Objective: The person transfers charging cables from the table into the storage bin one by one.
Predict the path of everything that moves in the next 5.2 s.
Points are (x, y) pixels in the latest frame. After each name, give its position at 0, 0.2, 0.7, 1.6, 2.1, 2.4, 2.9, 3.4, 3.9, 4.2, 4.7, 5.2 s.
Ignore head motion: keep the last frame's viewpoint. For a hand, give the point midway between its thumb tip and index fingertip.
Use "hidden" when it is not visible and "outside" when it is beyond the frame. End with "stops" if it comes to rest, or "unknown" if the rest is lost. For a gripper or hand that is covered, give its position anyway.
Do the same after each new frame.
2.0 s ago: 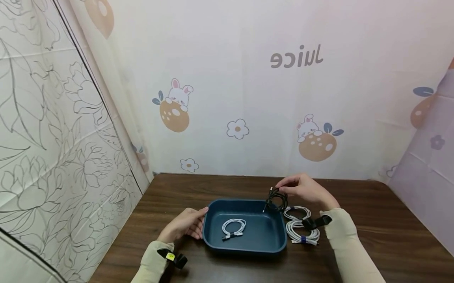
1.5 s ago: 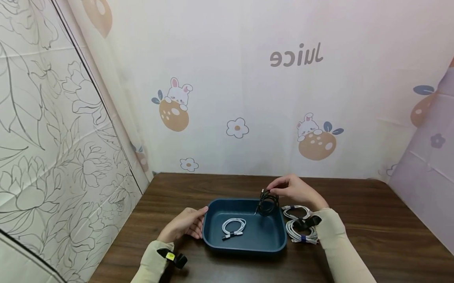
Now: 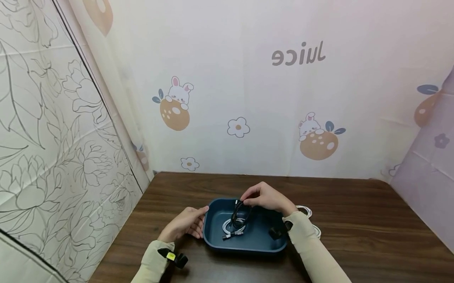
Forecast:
black coiled cable: (238, 217) (237, 218) (233, 221) (230, 228) stops
right hand: (249, 203) (247, 204) (242, 209) (239, 216) (239, 211) (246, 205) (263, 201) (279, 200) (308, 195) (319, 193) (329, 192) (332, 193)

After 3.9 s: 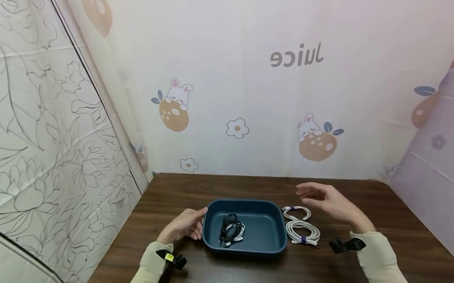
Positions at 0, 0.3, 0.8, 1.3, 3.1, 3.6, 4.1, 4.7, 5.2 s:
right hand: (307, 195) (318, 193) (328, 192) (331, 194) (314, 211) (314, 212) (315, 214) (317, 212) (318, 211)

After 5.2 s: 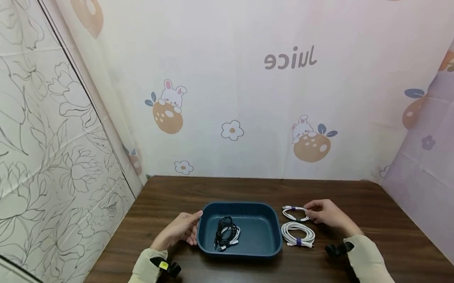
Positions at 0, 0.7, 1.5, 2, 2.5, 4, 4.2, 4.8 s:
small white coiled cable with blue ties: (297, 213) (299, 214) (302, 211) (304, 207) (305, 206) (302, 203) (301, 201) (298, 198)
right hand: (313, 213) (317, 212) (319, 208) (320, 203) (321, 202) (320, 198) (320, 198) (316, 194)

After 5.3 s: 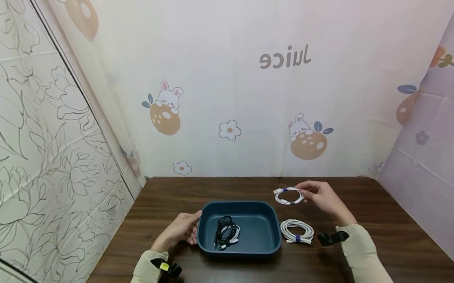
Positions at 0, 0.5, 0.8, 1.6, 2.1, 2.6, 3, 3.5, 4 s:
small white coiled cable with blue ties: (289, 196) (280, 196) (278, 196) (277, 196) (276, 195) (272, 195) (265, 192) (256, 190) (250, 191)
right hand: (306, 191) (296, 191) (293, 190) (293, 190) (293, 190) (287, 188) (282, 186) (271, 183) (265, 184)

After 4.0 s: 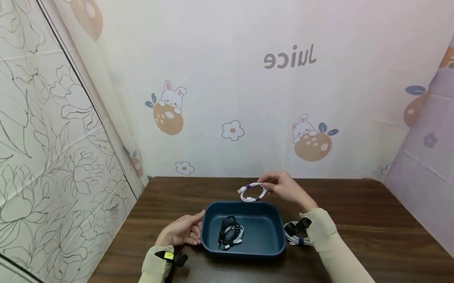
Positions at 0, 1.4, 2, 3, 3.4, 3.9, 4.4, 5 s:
small white coiled cable with blue ties: (253, 192) (233, 201) (229, 213) (226, 224) (223, 226) (220, 228) stops
right hand: (268, 185) (246, 193) (239, 202) (235, 212) (233, 214) (231, 217) (231, 216) (234, 208)

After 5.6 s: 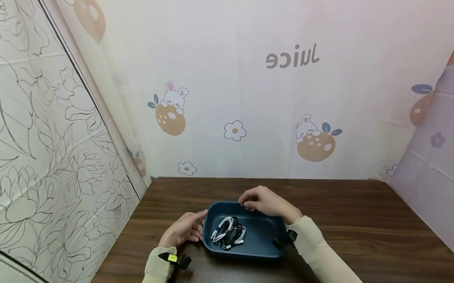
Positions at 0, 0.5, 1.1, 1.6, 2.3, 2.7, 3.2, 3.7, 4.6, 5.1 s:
right hand: (248, 206) (269, 203) (296, 199) (299, 197) (302, 196) (304, 197) (305, 196) (309, 194) (318, 200) (317, 202)

